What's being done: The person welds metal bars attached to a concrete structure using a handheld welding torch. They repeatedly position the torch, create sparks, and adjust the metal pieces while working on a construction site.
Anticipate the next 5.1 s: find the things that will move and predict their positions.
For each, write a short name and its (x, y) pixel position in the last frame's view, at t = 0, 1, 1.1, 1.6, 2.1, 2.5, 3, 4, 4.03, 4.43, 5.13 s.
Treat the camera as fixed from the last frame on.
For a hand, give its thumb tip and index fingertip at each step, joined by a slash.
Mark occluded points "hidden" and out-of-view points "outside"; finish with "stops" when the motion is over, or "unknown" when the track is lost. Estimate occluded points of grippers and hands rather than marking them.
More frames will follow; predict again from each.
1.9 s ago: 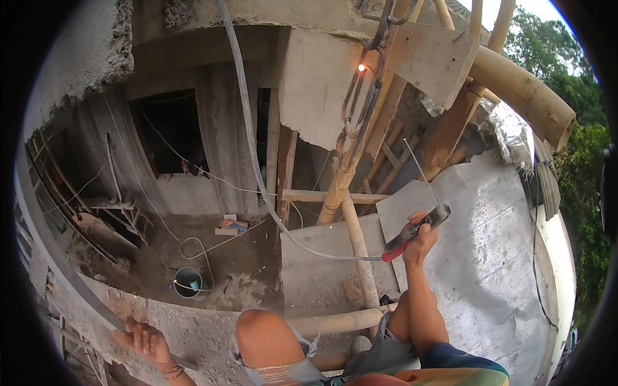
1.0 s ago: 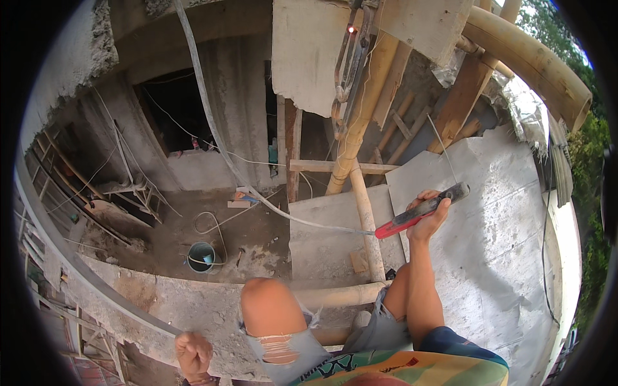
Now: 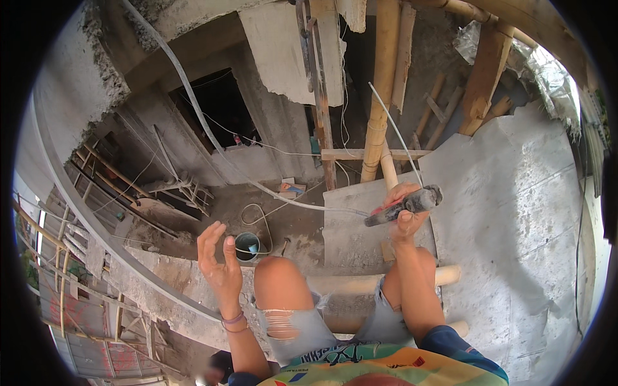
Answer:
red and black welding electrode holder: (406, 205) (389, 185) (386, 179) (383, 204) (384, 199) (385, 201) (381, 199) (379, 200) (379, 200) (379, 200) (376, 195)
left hand: (234, 240)/(227, 237) (184, 175)/(189, 174) (183, 176)/(188, 176) (176, 180)/(180, 180) (178, 179)/(182, 179) stops
right hand: (405, 215)/(396, 199) (363, 201)/(381, 179) (358, 194)/(379, 174) (362, 214)/(376, 198) (362, 213)/(379, 196) (362, 211)/(379, 196) (359, 208)/(378, 199) (356, 209)/(374, 198) (356, 210)/(374, 198) (359, 209)/(375, 196) (354, 203)/(373, 190)

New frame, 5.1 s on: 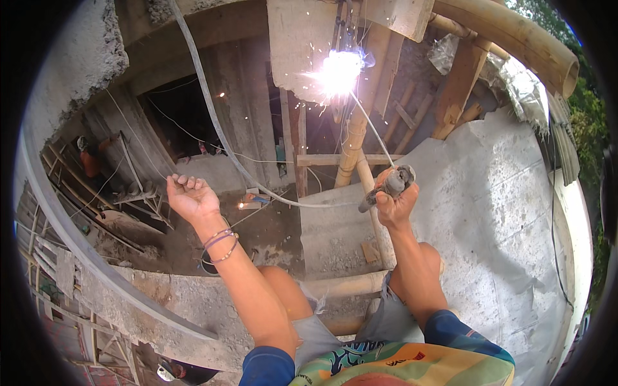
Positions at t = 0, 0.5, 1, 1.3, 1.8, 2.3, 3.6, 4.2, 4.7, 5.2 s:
red and black welding electrode holder: (389, 187) (390, 186) (398, 171) (396, 167) (393, 165) (393, 164) (394, 158) (393, 158) (393, 156) (412, 183)
right hand: (374, 195)/(382, 184) (377, 191)/(379, 186) (385, 179)/(388, 171) (383, 178)/(387, 167) (379, 173)/(384, 166) (381, 172)/(384, 166) (379, 164)/(385, 159) (377, 163)/(384, 159) (377, 160)/(382, 149) (430, 170)/(408, 172)

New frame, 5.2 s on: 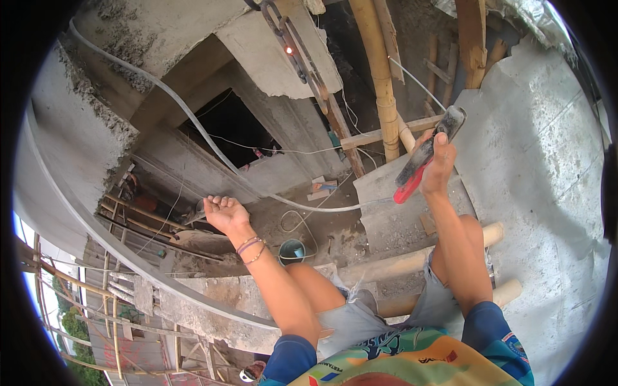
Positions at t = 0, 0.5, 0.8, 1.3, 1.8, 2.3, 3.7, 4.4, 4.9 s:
red and black welding electrode holder: (429, 152) (418, 154) (416, 152) (421, 153) (426, 152) (426, 152) (430, 151) (432, 150) (427, 151)
left hand: (203, 199)/(209, 199) (174, 221)/(182, 220) (244, 212)/(248, 210) (287, 97)/(294, 94) (326, 79)/(305, 68) (321, 75)/(304, 70) (340, 107)/(311, 84) (327, 111)/(302, 72) (302, 96)/(312, 76)
right hand: (441, 134)/(424, 140) (430, 136)/(409, 148) (432, 130)/(410, 142) (441, 126)/(419, 136) (447, 125)/(421, 137) (446, 125)/(421, 137) (449, 126)/(427, 138) (453, 123)/(431, 132) (448, 123)/(426, 133)

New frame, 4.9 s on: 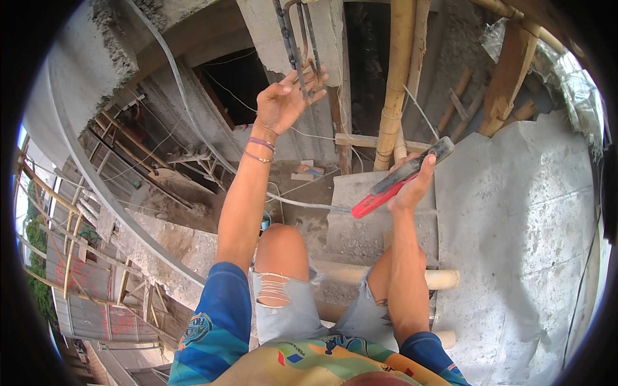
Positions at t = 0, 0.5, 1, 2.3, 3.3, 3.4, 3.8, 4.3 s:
left hand: (294, 80)/(315, 63) (301, 54)/(328, 68) (301, 51)/(329, 74) (306, 58)/(328, 74) (315, 84)/(324, 85) (316, 84)/(323, 84) (319, 83)/(326, 86) (321, 85)/(330, 89)
right hand: (434, 158)/(410, 158) (443, 160)/(415, 164) (442, 159)/(418, 161) (444, 160)/(420, 162) (446, 158)/(423, 162) (444, 159)/(420, 162) (435, 158)/(412, 163) (437, 160)/(414, 164)

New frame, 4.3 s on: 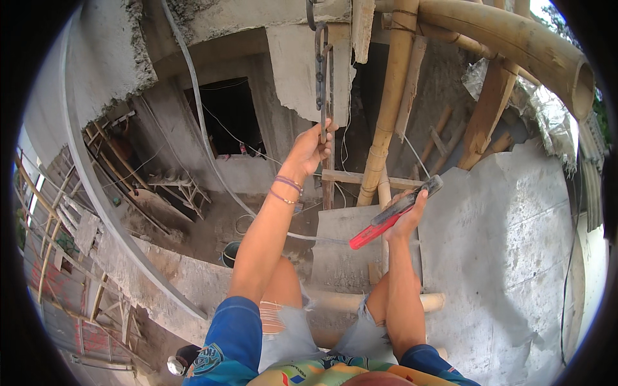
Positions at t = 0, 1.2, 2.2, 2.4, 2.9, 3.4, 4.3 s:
red and black welding electrode holder: (397, 211) (406, 247) (352, 208) (314, 128) (322, 101) stops
bent steel rebar piece: (329, 85) (345, 81) (352, 75) (358, 76) (352, 75) (350, 75) (348, 83)
left hand: (328, 124)/(335, 128) (315, 101)/(342, 118) (338, 87)/(348, 111) (343, 89)/(356, 103) (339, 86)/(347, 111) (338, 85)/(346, 110) (332, 85)/(342, 108)
right hand: (427, 193)/(406, 197) (446, 247)/(418, 235) (306, 212)/(381, 195) (272, 124)/(347, 116) (296, 80)/(347, 110) (294, 81)/(349, 106) (296, 79)/(347, 104)

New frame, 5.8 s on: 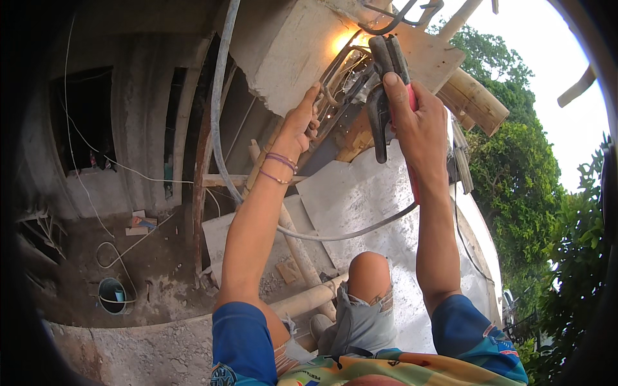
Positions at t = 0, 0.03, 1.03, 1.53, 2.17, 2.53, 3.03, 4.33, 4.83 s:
red and black welding electrode holder: (394, 104) (394, 104) (450, 155) (421, 181) (394, 181) (379, 188) (362, 202) stops
bent steel rebar piece: (331, 73) (331, 73) (331, 70) (328, 74) (326, 70) (309, 70) (298, 73) (309, 77) (293, 73)
left hand: (317, 84)/(311, 110) (317, 84)/(311, 110) (317, 80)/(309, 106) (315, 79)/(307, 105) (313, 78)/(307, 102) (294, 81)/(304, 103) (287, 101)/(276, 94) (308, 112)/(290, 109) (283, 76)/(286, 106)
right hand: (388, 77)/(403, 114) (388, 77)/(403, 114) (471, 157)/(445, 136) (441, 180)/(417, 167) (412, 168)/(391, 166) (400, 180)/(375, 176) (379, 189)/(356, 189) (387, 186)/(366, 188) (384, 186)/(363, 187)

